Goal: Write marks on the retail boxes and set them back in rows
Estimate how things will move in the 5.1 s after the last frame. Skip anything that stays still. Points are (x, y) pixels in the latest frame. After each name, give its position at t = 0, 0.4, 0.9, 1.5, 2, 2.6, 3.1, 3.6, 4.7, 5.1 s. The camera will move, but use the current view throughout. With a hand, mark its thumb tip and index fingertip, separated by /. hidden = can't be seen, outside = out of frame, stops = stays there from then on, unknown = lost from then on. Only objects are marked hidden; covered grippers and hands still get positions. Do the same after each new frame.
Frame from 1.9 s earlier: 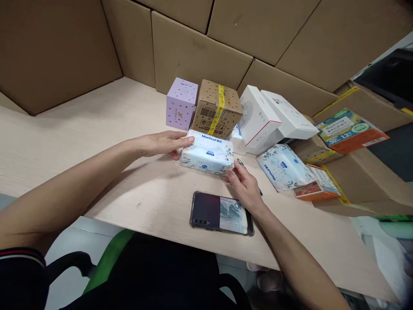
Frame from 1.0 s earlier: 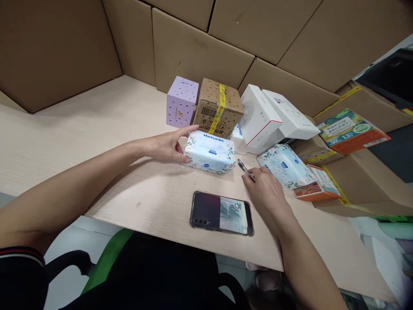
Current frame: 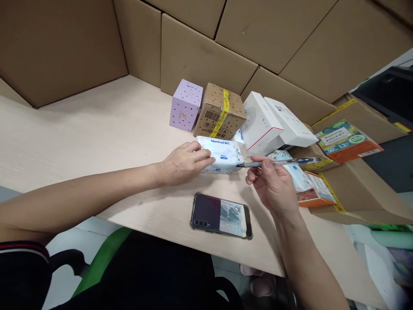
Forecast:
white and blue tissue pack: (219, 154) (217, 154) (216, 155) (216, 155) (219, 152) (205, 149) stops
black and clear pen: (277, 162) (253, 149) (247, 147) (245, 147) (259, 174) (254, 186) stops
smartphone in a clear case: (221, 216) (221, 216) (221, 216) (221, 216) (221, 216) (222, 218) (217, 207) (231, 176) stops
left hand: (205, 166)/(212, 161) (205, 164)/(212, 159) (206, 166)/(207, 163) (205, 165)/(207, 162) (200, 159)/(208, 155) (196, 245)/(219, 206) (197, 213)/(219, 184) (215, 142)/(214, 168) (220, 220)/(225, 167) (221, 215)/(223, 170)
right hand: (264, 159)/(253, 160) (230, 143)/(230, 144) (226, 144)/(224, 151) (223, 145)/(223, 152) (248, 182)/(249, 183) (252, 185)/(263, 193) (222, 237)/(215, 190) (255, 170)/(215, 175) (246, 167)/(213, 167) (244, 162)/(211, 164)

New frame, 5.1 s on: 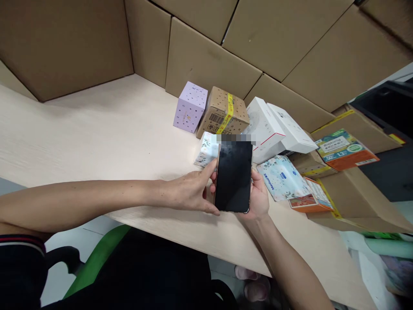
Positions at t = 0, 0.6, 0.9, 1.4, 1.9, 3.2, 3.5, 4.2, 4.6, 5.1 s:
white and blue tissue pack: (208, 150) (208, 150) (221, 151) (221, 156) hidden (145, 94) stops
smartphone in a clear case: (234, 176) (236, 176) (238, 192) (205, 206) (208, 205) stops
purple dotted box: (190, 107) (190, 107) (190, 107) (190, 107) (190, 107) (180, 111) (173, 143) (214, 157) (215, 159) (221, 157)
left hand: (222, 216)/(225, 172) (222, 218)/(227, 173) (211, 154)/(211, 146) (204, 166)/(215, 142) unknown
right hand: (247, 165)/(214, 165) (252, 164)/(216, 164) (248, 187)/(222, 177) (204, 223)/(201, 193) (203, 224)/(201, 193) (214, 206)/(212, 181) (216, 190)/(216, 173) (230, 183)/(229, 169) (227, 185)/(225, 185) (243, 177)/(237, 180)

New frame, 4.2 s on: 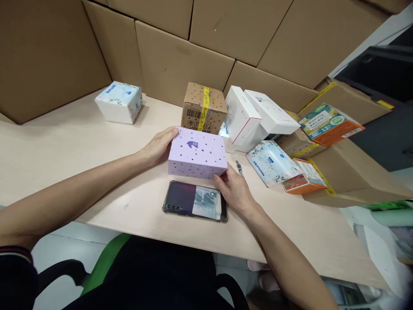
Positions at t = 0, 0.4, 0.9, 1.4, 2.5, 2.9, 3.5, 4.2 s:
black and clear pen: (239, 168) (239, 168) hidden hidden (237, 171) (259, 159) (257, 140) (208, 122)
left hand: (181, 130)/(186, 134) (170, 155)/(187, 132) (173, 146)/(181, 127) (176, 140)/(187, 136) (179, 164)/(182, 119) (186, 165)/(182, 123) (185, 168)/(187, 126) (186, 168)/(190, 132)
right hand: (215, 176)/(214, 163) (214, 179)/(214, 179) (224, 169)/(221, 172) (221, 171)/(220, 166) (243, 177)/(245, 185) (248, 162)/(252, 166) (237, 137)/(242, 139) (194, 124)/(201, 134)

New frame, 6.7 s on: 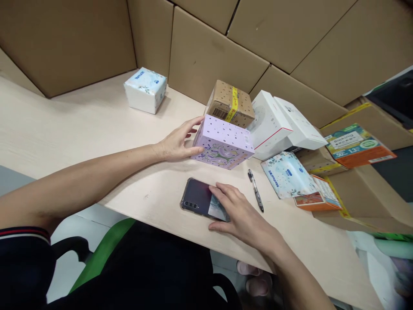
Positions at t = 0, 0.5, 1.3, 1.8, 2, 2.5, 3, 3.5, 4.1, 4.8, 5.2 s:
smartphone in a clear case: (207, 201) (217, 193) (225, 155) (229, 153) (229, 153) (231, 153) (200, 194) (203, 206) stops
purple dotted box: (223, 143) (222, 142) (200, 137) (203, 138) (203, 138) (204, 137) (224, 143) (185, 145) (172, 99) (169, 94) (169, 94)
brown dotted carton with yellow tape: (230, 105) (230, 105) (230, 105) (230, 105) (230, 105) (230, 105) (230, 105) (230, 105) (230, 105) (234, 110) (229, 118)
left hand: (202, 152)/(205, 117) (202, 153)/(204, 118) (202, 154)/(204, 119) (202, 152)/(207, 118) (203, 152)/(207, 118) (205, 151)/(207, 116) (203, 155)/(203, 111) (162, 144)/(182, 114) (177, 120)/(162, 85) (254, 122)/(246, 100) (230, 135)/(228, 109)
right hand: (210, 224)/(207, 187) (229, 209)/(215, 178) (244, 142)/(206, 143) (250, 141)/(210, 142) (249, 141)/(214, 141) (248, 140)/(213, 140) (205, 208)/(196, 179) (193, 223)/(192, 193) (192, 224)/(193, 192) (192, 229)/(193, 192) (207, 212)/(202, 186)

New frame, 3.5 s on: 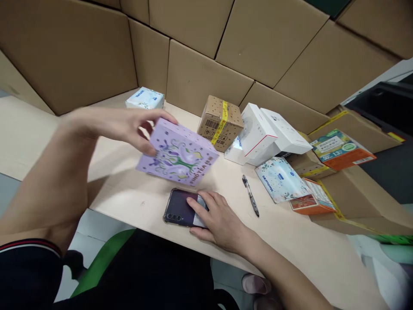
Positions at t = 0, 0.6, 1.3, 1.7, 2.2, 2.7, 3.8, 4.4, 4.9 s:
purple dotted box: (179, 153) (169, 114) (165, 111) stops
brown dotted carton with yellow tape: (220, 123) (220, 123) (223, 122) (214, 129) (216, 127) (215, 138) (218, 134) (211, 145) (205, 143)
left hand: (158, 153)/(176, 127) (174, 132)/(160, 102) (244, 131)/(236, 112) (222, 144)/(218, 121) (205, 162)/(210, 146) (189, 129)/(191, 126) (182, 121)/(187, 131) (183, 122)/(183, 136) (183, 119)/(181, 125)
right hand: (190, 230)/(188, 200) (189, 231)/(189, 199) (188, 236)/(189, 199) (201, 217)/(197, 192) (220, 157)/(228, 140) (219, 170)/(226, 155) (248, 156)/(229, 153) (240, 159)/(222, 158) (236, 158)/(217, 161)

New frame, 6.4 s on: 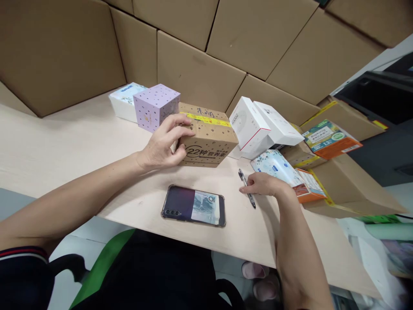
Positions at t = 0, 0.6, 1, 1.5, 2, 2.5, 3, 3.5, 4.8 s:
black and clear pen: (247, 189) (268, 130) (249, 118) (245, 119) (251, 117) (239, 180) (239, 180) (237, 180) hidden
smartphone in a clear case: (194, 206) (194, 206) (194, 206) (194, 206) (194, 206) (194, 206) (194, 206) (188, 205) (218, 147)
brown dotted carton with yellow tape: (205, 136) (205, 135) (202, 135) (203, 135) (203, 134) (205, 134) (206, 134) (205, 135) (188, 123)
left hand: (186, 150)/(193, 137) (190, 146)/(201, 141) (190, 146)/(202, 141) (189, 146)/(201, 141) (189, 147)/(201, 141) (190, 146)/(201, 141) (192, 147)/(201, 141) (190, 146)/(201, 140) (192, 149)/(193, 147)
right hand: (241, 190)/(251, 190) (262, 122)/(249, 128) (223, 114)/(225, 126) (218, 121)/(220, 130) (226, 114)/(227, 127) (236, 187)/(246, 190) (238, 181)/(247, 186) (188, 229)/(185, 192) (233, 131)/(200, 133)

